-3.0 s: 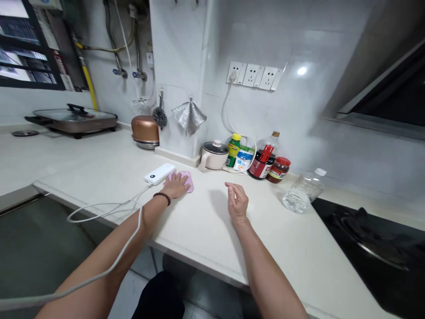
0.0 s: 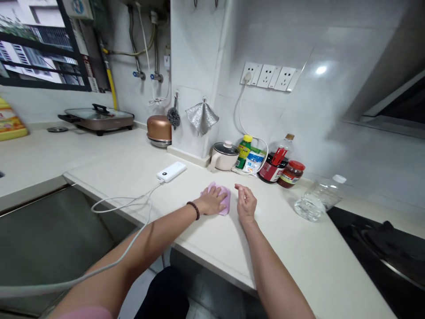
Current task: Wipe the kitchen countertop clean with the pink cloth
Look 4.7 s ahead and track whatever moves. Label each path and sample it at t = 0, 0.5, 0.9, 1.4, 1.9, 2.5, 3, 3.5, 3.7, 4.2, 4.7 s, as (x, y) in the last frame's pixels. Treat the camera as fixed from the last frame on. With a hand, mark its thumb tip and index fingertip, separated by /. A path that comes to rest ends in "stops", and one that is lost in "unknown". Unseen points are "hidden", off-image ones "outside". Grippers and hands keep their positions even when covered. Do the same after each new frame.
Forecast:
pink cloth: (219, 198) (232, 243) (229, 223) (176, 197) (192, 210) (198, 173) (206, 188) (223, 182) (218, 178) (232, 181) (239, 189)
left hand: (226, 206)/(226, 195) (241, 260)/(245, 238) (235, 233)/(238, 215) (182, 203)/(184, 191) (197, 220)/(201, 204) (206, 177)/(203, 170) (214, 194)/(213, 184) (231, 188)/(229, 180) (227, 180)/(222, 173) (239, 192)/(239, 182) (247, 199)/(247, 188)
right hand: (241, 189)/(234, 187) (242, 188)/(235, 187) (244, 189)/(238, 187) (242, 189)/(236, 188) (239, 189)/(233, 188) (239, 190)/(232, 189) (238, 189)/(232, 188) (238, 190)/(232, 189) (239, 190)/(233, 189) (237, 190)/(230, 186) (251, 189)/(244, 187)

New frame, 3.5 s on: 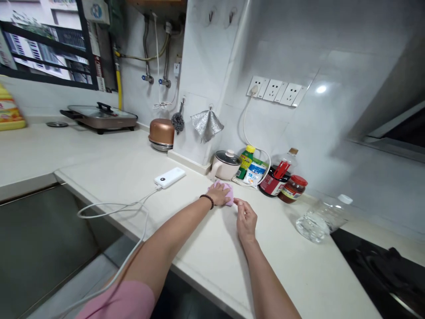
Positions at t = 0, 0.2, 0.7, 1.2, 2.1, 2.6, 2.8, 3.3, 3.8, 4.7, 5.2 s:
pink cloth: (223, 192) (218, 187) (232, 192) (240, 202) (223, 239) (159, 210) (169, 215) (238, 255) (236, 244) (251, 215) (323, 277)
left hand: (232, 200)/(229, 190) (227, 191)/(222, 183) (240, 205)/(239, 194) (248, 213)/(247, 201) (232, 252)/(235, 231) (165, 217)/(168, 202) (177, 223)/(178, 206) (252, 243)/(253, 237) (219, 188)/(216, 197) (222, 193)/(217, 202) (221, 195)/(216, 202)
right hand: (240, 203)/(234, 201) (241, 203)/(234, 202) (239, 203)/(232, 199) (254, 204)/(246, 200) (245, 203)/(238, 201) (246, 203)/(239, 201) (248, 202)/(241, 199) (260, 202)/(251, 199) (249, 203)/(248, 218) (238, 208)/(244, 201) (309, 266)/(312, 255)

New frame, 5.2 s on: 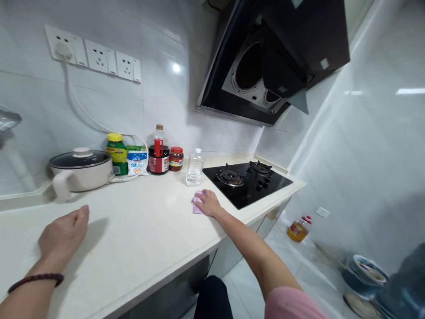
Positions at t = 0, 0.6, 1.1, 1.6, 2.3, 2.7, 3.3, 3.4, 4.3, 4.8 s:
pink cloth: (201, 203) (174, 208) (118, 217) (154, 197) stops
left hand: (86, 211)/(85, 223) (102, 207)/(99, 221) (99, 208)/(97, 224) (99, 208)/(93, 226) (100, 208)/(96, 225) (100, 208)/(97, 225) (100, 208)/(94, 226) (100, 207)/(95, 225) (100, 205)/(94, 224) (100, 203)/(98, 223)
right hand: (193, 203)/(195, 195) (161, 209)/(166, 199) (99, 225)/(107, 209) (146, 198)/(150, 190) stops

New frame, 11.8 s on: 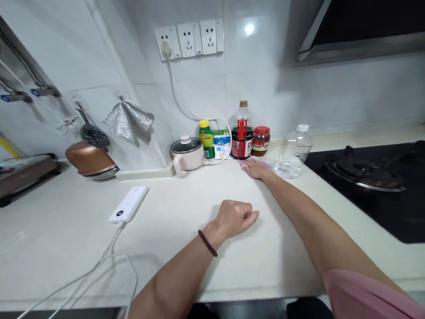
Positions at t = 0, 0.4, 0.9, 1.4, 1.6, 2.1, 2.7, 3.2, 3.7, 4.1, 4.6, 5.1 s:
pink cloth: (255, 166) (257, 172) (331, 206) (315, 204) (315, 204) (315, 204) (315, 204) (319, 204) (247, 169) (203, 200) (218, 176) (186, 187)
clear plastic bottle with white cap: (293, 152) (293, 152) (293, 152) (294, 154) (283, 155) (244, 177) (284, 152) stops
left hand: (254, 211)/(243, 221) (251, 207)/(242, 217) (247, 203)/(238, 213) (245, 202)/(239, 212) (248, 211)/(243, 217) (260, 228)/(251, 232) (256, 224)/(248, 229) (259, 227)/(251, 233) (262, 232)/(253, 236) (271, 254)/(260, 255) (282, 267)/(269, 263) (278, 265)/(270, 262)
right hand: (242, 167)/(240, 162) (245, 172)/(243, 166) (304, 205)/(295, 194) (293, 156)/(298, 141) (279, 157)/(284, 144) (247, 180)/(240, 166) (277, 153)/(293, 142) (296, 196)/(294, 190) (240, 164)/(237, 166) (207, 204)/(198, 203) (216, 174)/(213, 171) (181, 193)/(175, 191)

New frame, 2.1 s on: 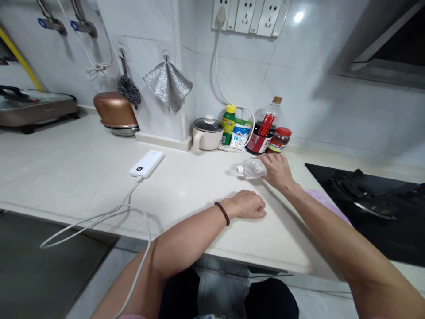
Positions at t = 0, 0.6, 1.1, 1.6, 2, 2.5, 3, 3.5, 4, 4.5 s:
pink cloth: (327, 204) (327, 204) (327, 205) (266, 161) (227, 175) (237, 161) (206, 162) (269, 163) (204, 167) (208, 164)
clear plastic bottle with white cap: (260, 168) (302, 156) stops
left hand: (263, 213)/(254, 215) (259, 209)/(252, 211) (262, 213)/(254, 215) (264, 217)/(255, 218) (268, 235)/(258, 233) (275, 246)/(264, 241) (271, 244)/(265, 241) (274, 239)/(262, 234) (284, 269)/(273, 257) (275, 258)/(265, 246)
right hand: (260, 173)/(257, 158) (294, 156)/(311, 150) (299, 198)/(297, 193) (253, 157)/(250, 158) (217, 183)/(209, 180) (229, 160)/(226, 157) (194, 167)/(188, 164) (259, 162)/(255, 158) (193, 175)/(186, 170) (197, 170)/(191, 165)

